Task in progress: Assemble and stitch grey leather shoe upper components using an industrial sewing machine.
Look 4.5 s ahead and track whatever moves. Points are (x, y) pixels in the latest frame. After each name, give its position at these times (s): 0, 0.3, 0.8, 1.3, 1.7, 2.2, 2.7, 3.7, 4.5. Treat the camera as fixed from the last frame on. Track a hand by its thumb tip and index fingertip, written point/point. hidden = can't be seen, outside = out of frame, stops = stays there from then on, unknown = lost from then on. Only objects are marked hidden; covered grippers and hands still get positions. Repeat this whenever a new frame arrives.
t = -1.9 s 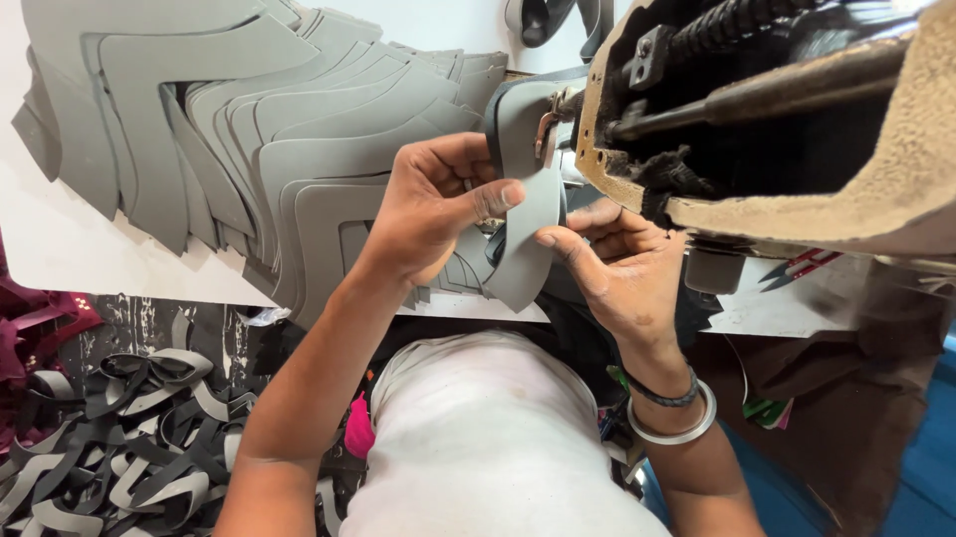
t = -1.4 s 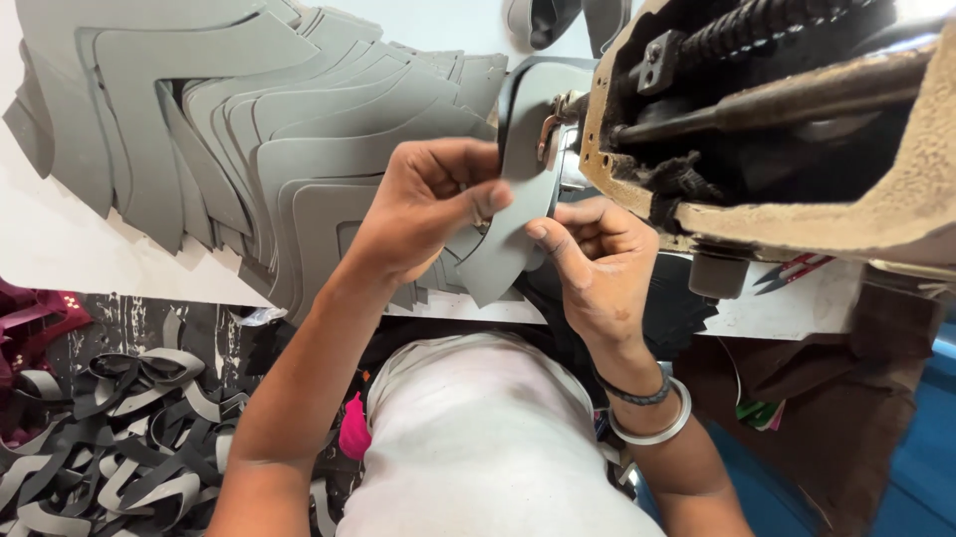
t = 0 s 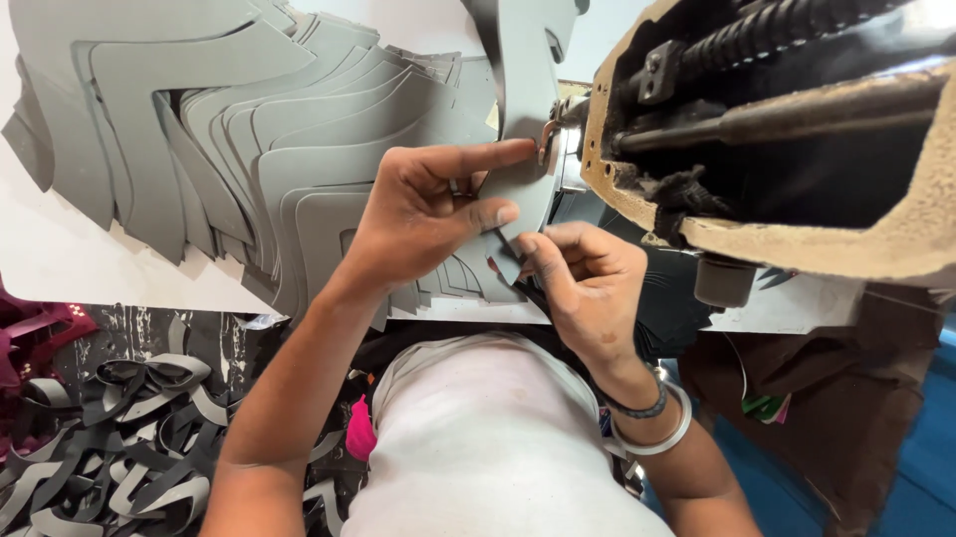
grey and black layered leather piece: (526, 82) (531, 52) (510, 79) stops
grey L-shaped leather piece: (318, 213) (318, 213) (328, 227) (337, 240) (490, 288) (497, 314) (501, 325) (497, 326) (484, 349)
black L-shaped leather piece: hidden hidden (571, 245) (582, 260) (526, 286) (530, 299) (491, 375) (475, 366) (545, 199)
left hand: (514, 214)/(526, 150) (538, 166)/(538, 92) (468, 201)/(431, 107) (345, 216)/(343, 210) (475, 288)/(481, 273) (482, 302)/(498, 288) (484, 326)/(500, 299) (492, 303)/(495, 266) (527, 264)/(527, 232)
right hand: (534, 241)/(525, 247) (553, 209)/(540, 211) (560, 255)/(581, 244) (608, 270)/(619, 260) (541, 297)/(525, 278) (528, 336)/(534, 317) (547, 344)/(538, 330) (539, 361)/(527, 340) (503, 391)/(503, 367)

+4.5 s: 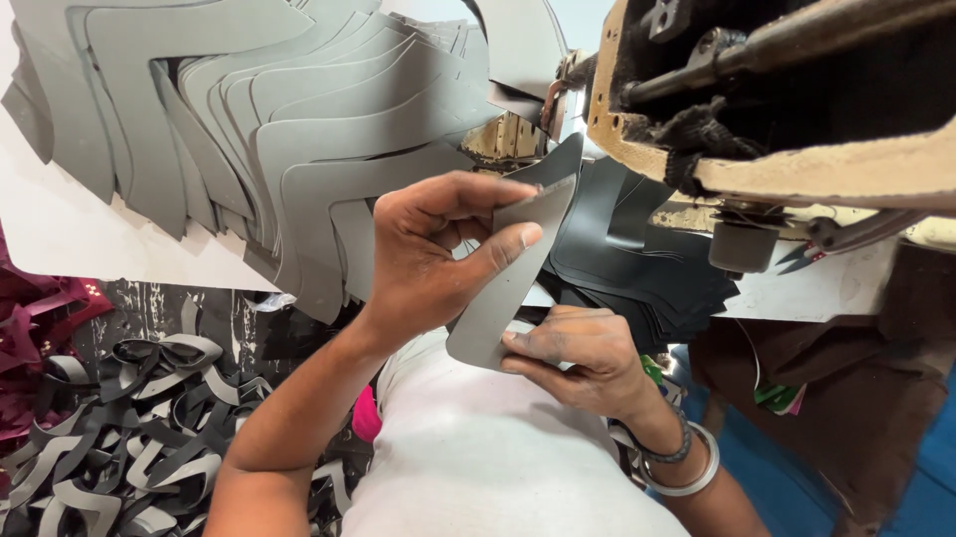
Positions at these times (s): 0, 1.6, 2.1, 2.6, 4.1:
grey L-shaped leather piece: (485, 321) (522, 224) (546, 160) (539, 108) (525, 36)
black L-shaped leather piece: (550, 167) (493, 269) (510, 158) (503, 77) (498, 50)
left hand: (530, 233)/(531, 199) (512, 213)/(523, 171) (535, 184)/(535, 157) (535, 112)/(529, 61) (536, 134)/(528, 129)
right hand: (506, 368)/(506, 344) (570, 264)/(557, 238) (687, 152)/(616, 148) (574, 230)/(580, 182) (556, 187)/(540, 196)

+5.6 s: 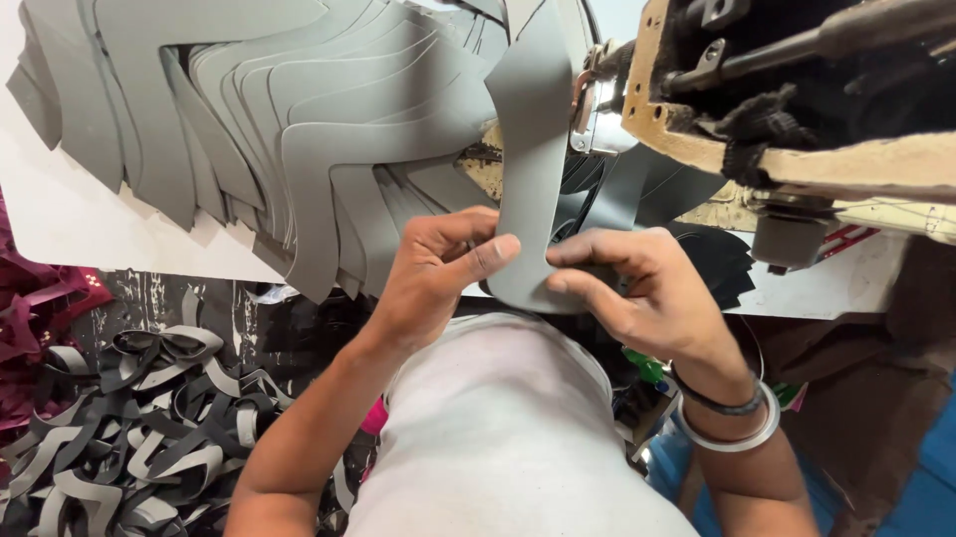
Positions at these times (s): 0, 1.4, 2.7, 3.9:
grey L-shaped leather piece: (523, 254) (242, 386) (420, 299) (521, 323)
black L-shaped leather piece: (500, 298) (290, 317) hidden hidden
black L-shaped leather piece: hidden (624, 261) (591, 237) (497, 360)
left hand: (504, 249)/(522, 241) (192, 349)/(248, 307) (399, 281)/(417, 258) (506, 301)/(515, 276)
right hand: (558, 282)/(552, 262) (418, 395)/(378, 357) (616, 264)/(622, 252) (561, 339)/(555, 317)

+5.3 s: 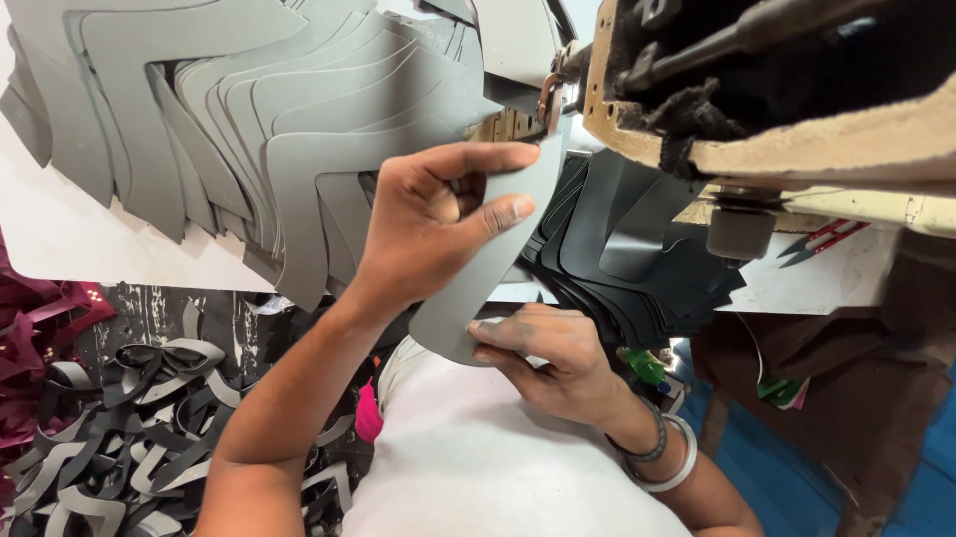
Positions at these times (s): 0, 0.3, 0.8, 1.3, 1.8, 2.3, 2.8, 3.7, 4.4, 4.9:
grey L-shaped leather piece: (460, 306) (454, 296) (514, 253) (539, 177) (535, 113) (534, 87) (532, 64) (525, 49) stops
black L-shaped leather piece: hidden hidden hidden (501, 165) (501, 87) (507, 105) (481, 250) (520, 120) stops
grey L-shaped leather piece: (291, 157) (291, 157) (291, 157) (291, 157) (291, 157) (291, 157) (291, 157) (291, 157) (324, 194) (304, 191)
black L-shaped leather piece: (590, 246) (590, 246) (590, 246) (590, 246) (590, 246) (590, 246) (590, 246) (590, 246) (590, 246) (613, 250)
left hand: (523, 206)/(529, 159) (522, 176)/(527, 121) (513, 167)/(512, 99) (518, 206)/(524, 190) (522, 113)/(515, 70) (517, 181)/(523, 149) (498, 199)/(503, 172) (495, 97)/(496, 76) (344, 170)/(316, 163) (281, 153)/(300, 140)
right hand: (477, 358)/(472, 330) (483, 344)/(472, 313) (562, 278)/(547, 251) (692, 142)/(637, 130) (596, 211)/(606, 151) (555, 223)/(565, 194) (517, 246)/(517, 244) (668, 164)/(670, 146) (649, 212)/(661, 184) (650, 263)/(694, 235)

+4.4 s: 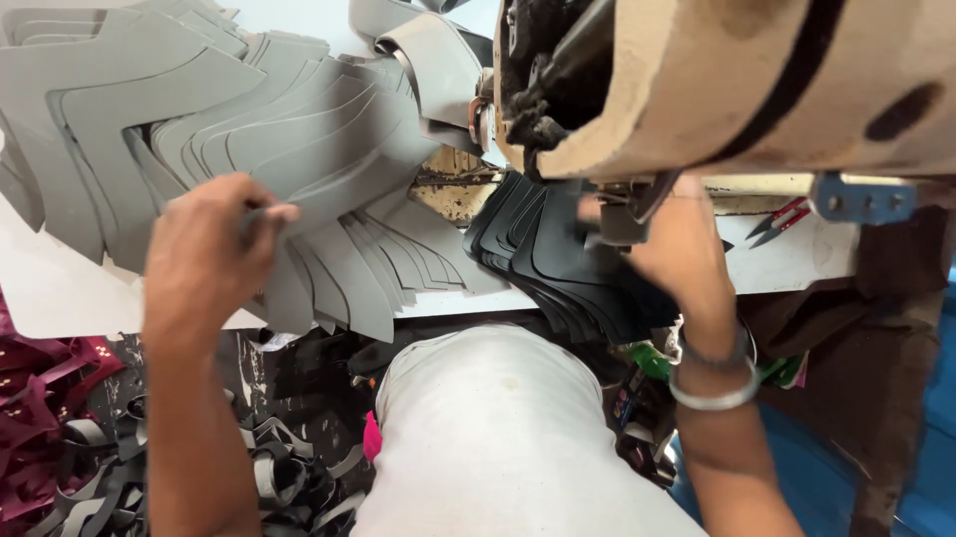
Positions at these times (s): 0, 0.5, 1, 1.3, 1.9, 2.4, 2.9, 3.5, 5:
grey L-shaped leather piece: (284, 231) (258, 226) (354, 264) (436, 282) (453, 310) (452, 324) (431, 322) (397, 342) (432, 228)
black L-shaped leather piece: (565, 251) (569, 250) (522, 239) (486, 234) (443, 338) (444, 364) (454, 219) (379, 355) (420, 258)
left hand: (291, 208)/(265, 205) (219, 200)/(241, 187) (329, 256)/(344, 243) (424, 279)/(441, 269) (445, 295)/(459, 275) (453, 311)/(460, 283) (456, 283)/(453, 255) (460, 245)/(461, 214) (443, 193)/(448, 162)
right hand: (585, 211)/(594, 184) (600, 259)/(638, 227) (573, 246)/(566, 237) (514, 255)/(501, 246) (508, 303)/(500, 297) (497, 336)/(505, 336) (470, 349)/(487, 343) (437, 387)/(453, 376) (494, 249)/(488, 227)

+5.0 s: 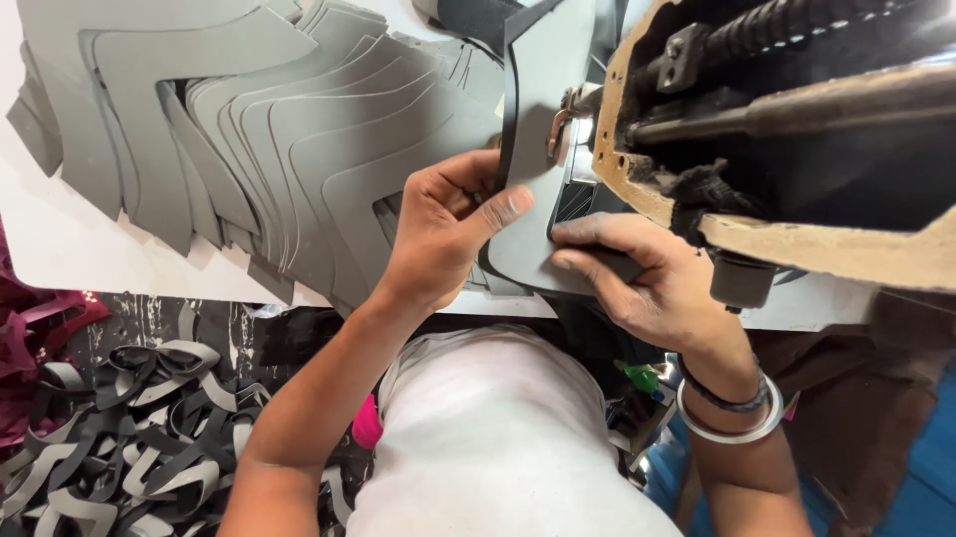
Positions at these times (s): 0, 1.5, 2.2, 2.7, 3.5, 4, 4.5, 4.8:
grey L-shaped leather piece: (523, 239) (414, 326) (419, 278) (429, 291) (437, 286) (441, 279) (436, 289) (432, 291)
black L-shaped leather piece: (488, 263) (417, 211) (413, 162) (428, 185) (430, 186) (437, 177) (432, 180) (432, 184)
left hand: (523, 198)/(531, 165) (419, 286)/(428, 253) (426, 230)/(428, 208) (438, 250)/(441, 227) (442, 244)/(444, 219) (450, 239)/(452, 218) (442, 248)/(444, 225) (437, 249)/(442, 227)
right hand: (564, 263)/(561, 239) (742, 150)/(752, 130) (674, 192)/(667, 179) (680, 228)/(692, 218) (717, 164)/(741, 131) (694, 222)/(711, 192) (774, 147)/(784, 108) (791, 139)/(794, 100)

